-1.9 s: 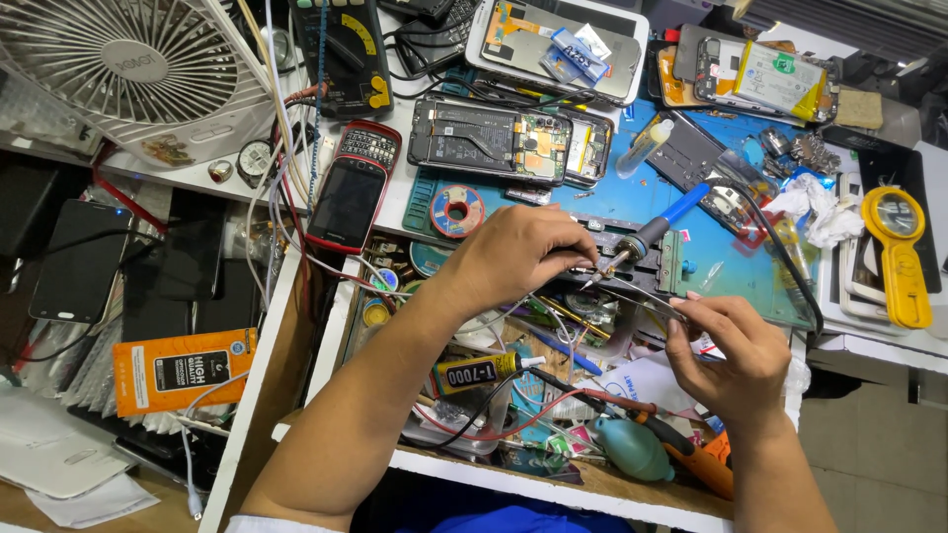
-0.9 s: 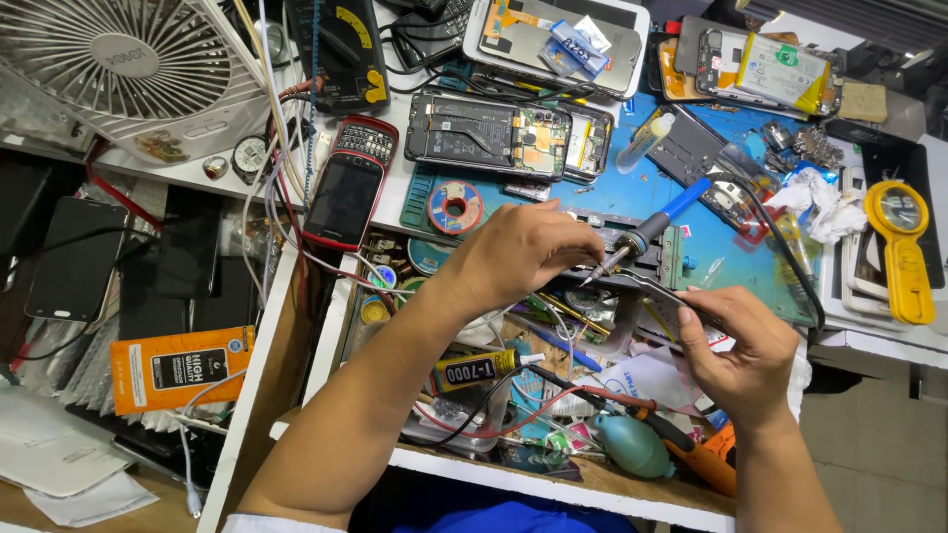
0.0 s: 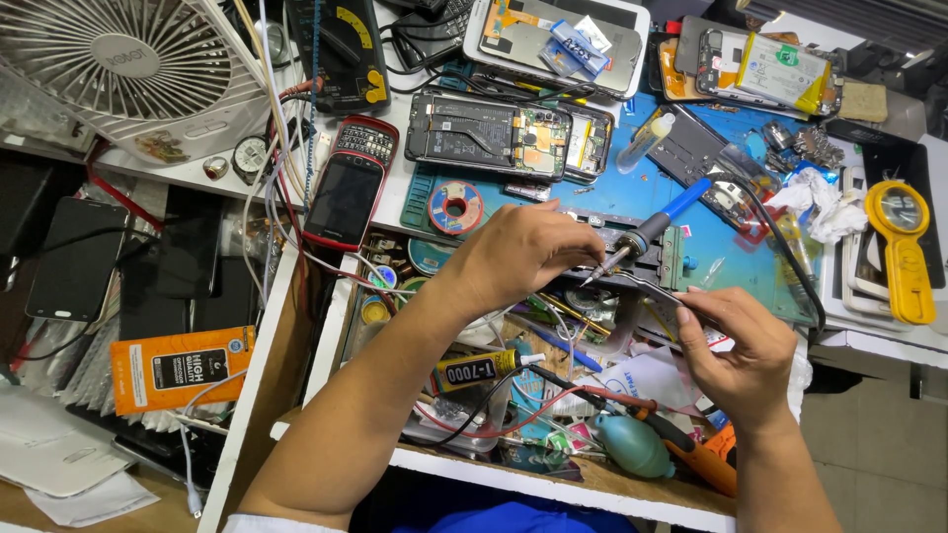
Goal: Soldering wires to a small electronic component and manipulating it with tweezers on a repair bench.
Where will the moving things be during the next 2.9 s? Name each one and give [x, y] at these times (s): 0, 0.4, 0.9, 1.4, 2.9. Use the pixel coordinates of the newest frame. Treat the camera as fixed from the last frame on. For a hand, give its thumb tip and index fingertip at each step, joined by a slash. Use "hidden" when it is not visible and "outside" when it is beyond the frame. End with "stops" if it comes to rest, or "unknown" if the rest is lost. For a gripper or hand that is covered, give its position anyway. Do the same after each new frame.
metal tweezers: [661, 293] [661, 293] [660, 293] [679, 287] [667, 293]
small electronic component with wires: [604, 266] [604, 267] [604, 267] hidden [621, 249]
left hand: [594, 260]/[597, 259] [593, 260]/[598, 259] [593, 262]/[598, 258] [595, 255]/[618, 221] [610, 247]/[616, 238]

